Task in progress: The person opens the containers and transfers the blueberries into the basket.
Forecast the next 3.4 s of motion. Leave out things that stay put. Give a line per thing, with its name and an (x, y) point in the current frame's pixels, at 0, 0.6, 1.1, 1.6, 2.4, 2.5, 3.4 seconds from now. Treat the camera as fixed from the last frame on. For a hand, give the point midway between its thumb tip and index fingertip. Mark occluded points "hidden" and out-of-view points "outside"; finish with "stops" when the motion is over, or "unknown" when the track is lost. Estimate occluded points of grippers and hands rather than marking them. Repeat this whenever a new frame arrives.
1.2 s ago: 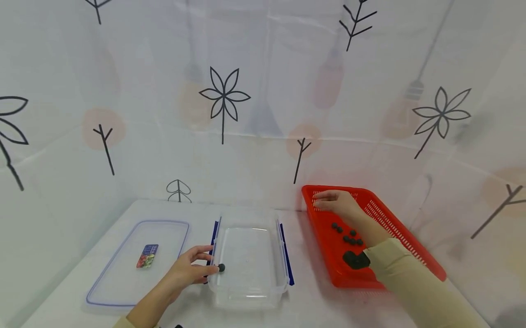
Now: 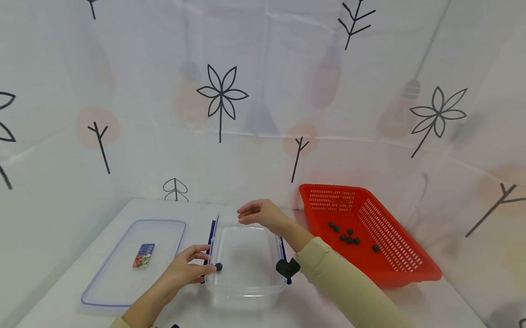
dark blueberry: (219, 267) (219, 267) (219, 267) (218, 265) (239, 214) (249, 205) (339, 203)
right hand: (246, 217) (231, 240) (229, 261) (227, 265) (248, 216) (258, 209) (344, 203)

